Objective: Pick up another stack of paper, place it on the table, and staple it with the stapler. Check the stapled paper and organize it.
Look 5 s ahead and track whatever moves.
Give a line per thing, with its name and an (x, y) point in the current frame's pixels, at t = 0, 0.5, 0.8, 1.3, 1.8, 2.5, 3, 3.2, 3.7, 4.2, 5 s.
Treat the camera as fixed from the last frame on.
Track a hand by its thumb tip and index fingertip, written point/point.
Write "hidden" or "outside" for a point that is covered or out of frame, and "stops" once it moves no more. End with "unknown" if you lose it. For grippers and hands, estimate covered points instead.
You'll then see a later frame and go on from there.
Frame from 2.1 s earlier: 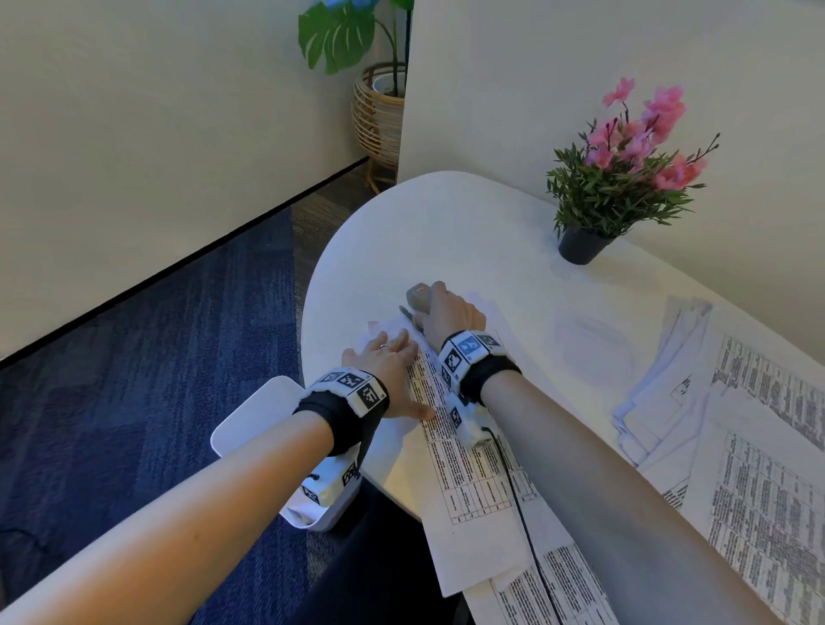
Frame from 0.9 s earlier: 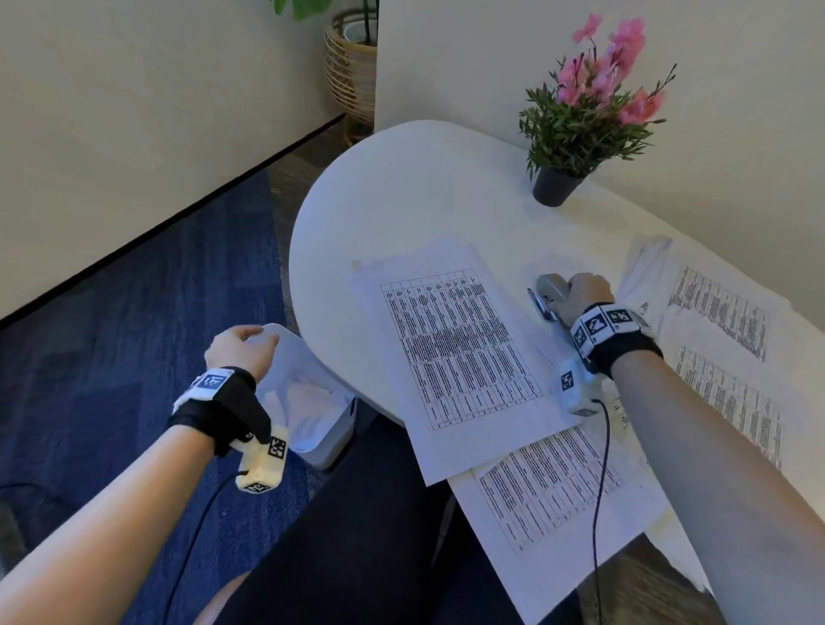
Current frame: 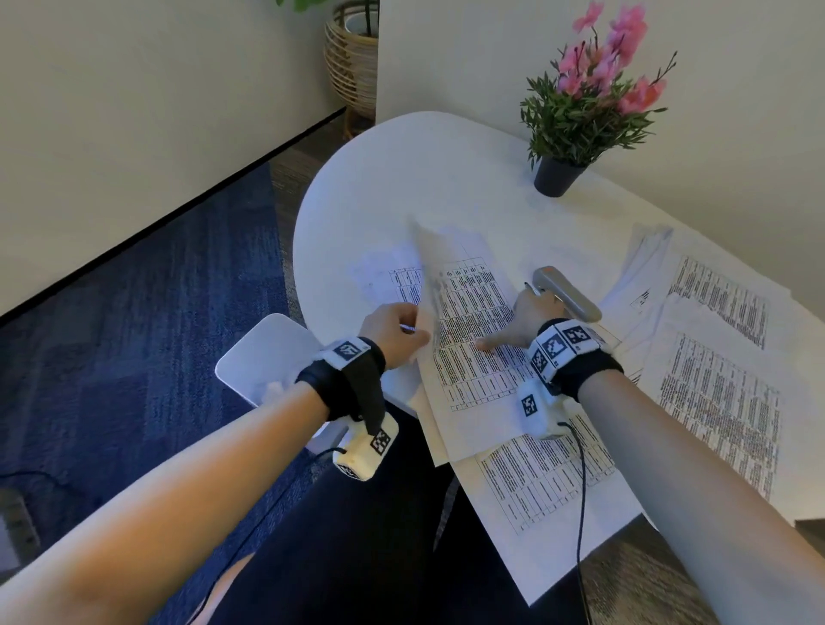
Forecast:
stack of printed sheets: (472, 338) (471, 332) (479, 330) (516, 235) (516, 177) (470, 311) (440, 330) (443, 274) (480, 209) (472, 224) (485, 222)
left hand: (423, 333)/(425, 328) (437, 312)/(389, 286) (452, 324)/(444, 298) (399, 322)/(362, 290) (403, 344)/(375, 315) (369, 277)/(355, 280) (402, 279)/(370, 241) (393, 221)/(374, 185) (457, 115)/(416, 70) (436, 77)/(422, 30) (439, 76)/(430, 49)
right hand: (472, 344)/(522, 320) (469, 350)/(534, 307) (482, 337)/(526, 327) (564, 247)/(567, 245) (576, 197)/(574, 199) (537, 299)/(538, 281) (487, 306)/(494, 291) (491, 255)/(540, 252) (522, 217)/(546, 177) (519, 209)/(537, 185) (525, 216)/(544, 198)

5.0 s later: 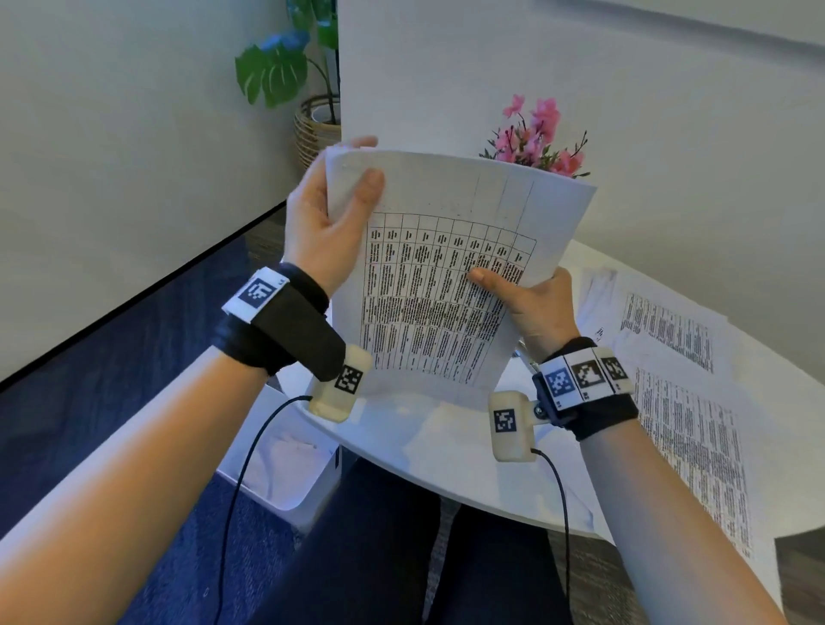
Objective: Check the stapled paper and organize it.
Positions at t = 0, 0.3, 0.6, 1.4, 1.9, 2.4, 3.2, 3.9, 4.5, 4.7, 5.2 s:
grey stapler: (522, 342) (522, 342) (522, 342) (512, 330) (530, 273) (500, 254) (456, 251) (470, 264) (526, 330) (531, 336) (531, 336)
stack of printed sheets: (441, 281) (444, 328) (432, 398) (411, 433) (415, 431) (417, 429) (422, 439) (418, 455) (408, 355) (412, 298) (417, 293)
left hand: (381, 173)/(373, 153) (366, 175)/(367, 160) (376, 261)/(353, 248) (373, 370)/(355, 358) (369, 360)/(376, 364) (380, 351)/(393, 354) (391, 354)/(404, 355) (390, 364)/(398, 374) (355, 295)/(360, 290) (344, 254)/(348, 246) (358, 307)/(348, 288)
right hand: (471, 275)/(486, 258) (482, 291)/(500, 291) (455, 332)/(478, 352) (512, 315)/(530, 319) (532, 268)/(550, 277) (478, 239)/(480, 253) (444, 227)/(442, 253) (458, 235)/(453, 264) (524, 310)/(538, 328) (483, 300)/(473, 321) (501, 341)/(499, 334)

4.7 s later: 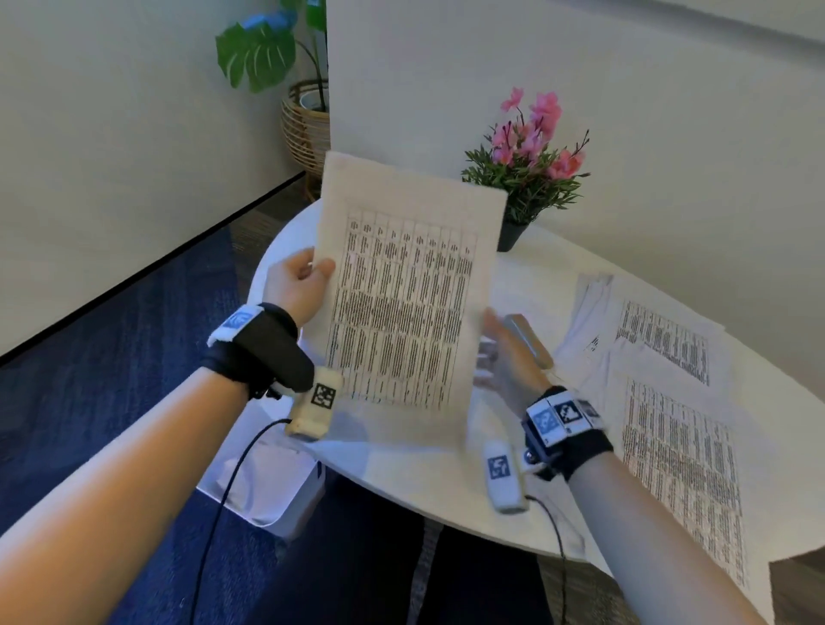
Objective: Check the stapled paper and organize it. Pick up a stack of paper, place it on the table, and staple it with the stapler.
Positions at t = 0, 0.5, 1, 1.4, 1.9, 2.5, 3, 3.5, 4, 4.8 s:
grey stapler: (528, 340) (528, 340) (528, 340) (528, 340) (528, 340) (528, 340) (528, 340) (526, 340) (523, 340) (553, 316)
stack of printed sheets: (400, 307) (404, 299) (374, 273) stops
fanned stack of printed sheets: (677, 466) (677, 466) (677, 466) (677, 466) (677, 466) (693, 496) (753, 470) (561, 491) (473, 504) (457, 536)
left hand: (326, 258)/(331, 249) (341, 313)/(332, 292) (368, 310)/(358, 293) (406, 375)/(405, 369) (407, 446)/(409, 421) (409, 446)/(412, 426) (411, 446)/(412, 427) (424, 395)/(434, 418) (388, 466)/(357, 401) (391, 443)/(386, 398)
right hand: (474, 312)/(464, 331) (493, 353)/(491, 345) (603, 429)/(616, 414) (662, 469)/(696, 454) (672, 500)/(772, 508) (714, 513)/(765, 521) outside/(820, 475) (608, 478)/(612, 450) (549, 362)/(546, 362) (550, 307)/(557, 321)

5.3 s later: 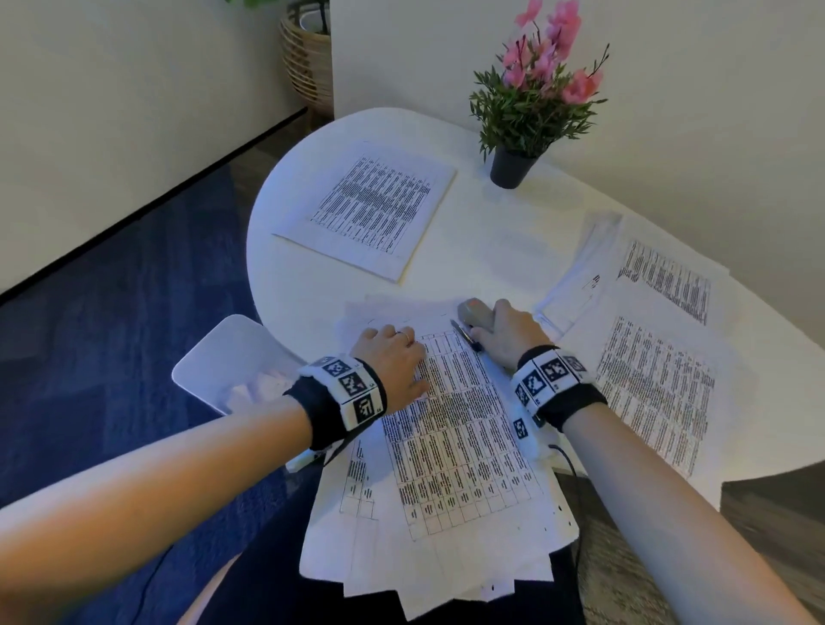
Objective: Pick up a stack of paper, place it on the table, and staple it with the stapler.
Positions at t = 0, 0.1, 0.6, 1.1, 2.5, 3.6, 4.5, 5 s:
grey stapler: (477, 320) (474, 318) (457, 309) (464, 311) (452, 296) (424, 320) (437, 323) (430, 315)
fanned stack of printed sheets: (449, 436) (449, 436) (449, 436) (449, 436) (449, 436) (430, 438) (446, 441) (446, 441)
left hand: (436, 378)/(427, 345) (450, 378)/(439, 339) (457, 392)/(452, 332) (457, 396)/(439, 322) (456, 394)/(440, 322) (403, 383)/(379, 326) (422, 390)/(401, 325) (422, 394)/(400, 326)
right hand: (473, 327)/(495, 322) (470, 326)/(492, 317) (463, 318)/(471, 300) (464, 320)/(477, 301) (455, 304)/(468, 289) (422, 329)/(433, 311) (439, 331)/(447, 311) (437, 325)/(445, 303)

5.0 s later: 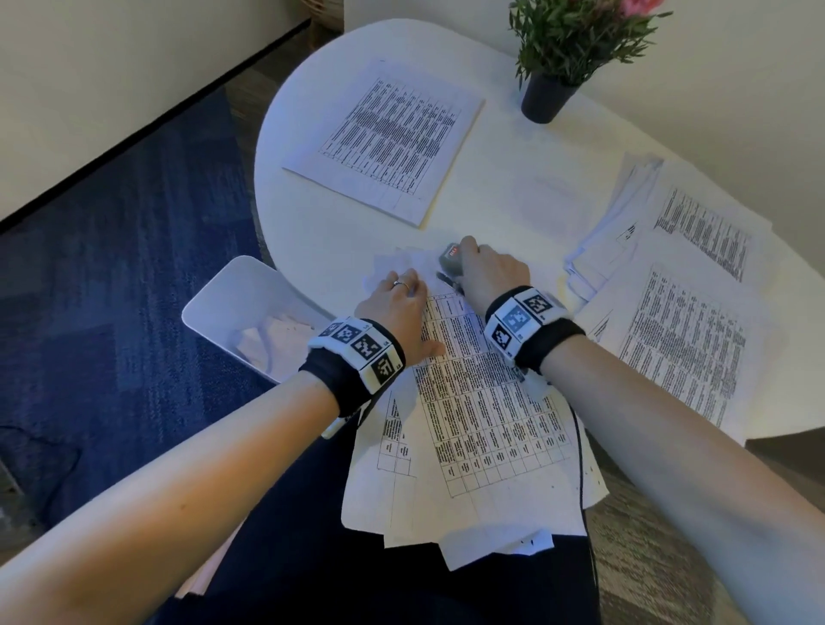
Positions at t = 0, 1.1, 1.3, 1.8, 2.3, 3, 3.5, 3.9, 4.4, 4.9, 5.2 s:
grey stapler: (452, 263) (449, 247) (449, 243) (470, 235) (453, 272) (444, 263) (440, 254) (438, 252) (434, 252) (457, 260) (485, 293)
left hand: (445, 346)/(422, 274) (443, 339)/(419, 269) (442, 335)/(420, 267) (459, 346)/(446, 278) (444, 339)/(421, 270) (445, 340)/(422, 270) (444, 337)/(422, 270) (445, 333)/(420, 273) (444, 333)/(416, 274) (432, 298)/(406, 254) (459, 305)/(439, 284)
right hand: (462, 274)/(471, 250) (448, 258)/(464, 243) (445, 254)/(463, 239) (462, 245)/(486, 233) (457, 285)/(467, 267) (450, 271)/(465, 260) (440, 265)/(465, 254) (430, 253)/(459, 252) (435, 252)/(454, 245) (450, 273)/(465, 255) (465, 310)/(466, 275)

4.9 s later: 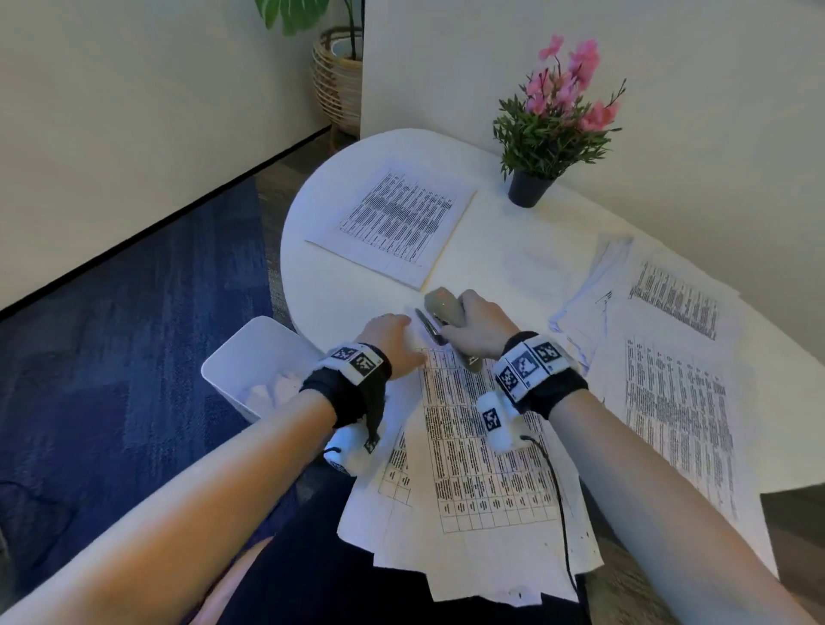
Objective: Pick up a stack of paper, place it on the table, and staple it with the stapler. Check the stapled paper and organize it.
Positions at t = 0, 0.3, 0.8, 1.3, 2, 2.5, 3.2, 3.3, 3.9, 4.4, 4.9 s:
grey stapler: (446, 313) (465, 336) (448, 356) (516, 343) (537, 358) (633, 375) (647, 378) (647, 378) (647, 378) (647, 378) hidden
fanned stack of printed sheets: (474, 445) (474, 445) (474, 445) (474, 445) (474, 445) (487, 430) (476, 361) (489, 357) (467, 364) (476, 338) (574, 217)
left hand: (428, 351)/(406, 313) (452, 357)/(435, 339) (431, 375)/(426, 374) (271, 311)/(277, 315) (361, 372)/(352, 392) (418, 402)/(411, 391) (390, 344)/(386, 348) (373, 345)/(371, 355) (370, 356)/(386, 335) (355, 340)/(362, 337) (383, 349)/(345, 321)
right hand: (444, 329)/(457, 314) (457, 360)/(458, 330) (453, 375)/(443, 354) (514, 352)/(519, 341) (533, 380)/(556, 354) (622, 378)/(629, 384) (550, 375)/(563, 371) (591, 366)/(596, 363) (552, 380)/(551, 400) (569, 357)/(575, 384) (659, 270)/(654, 293)

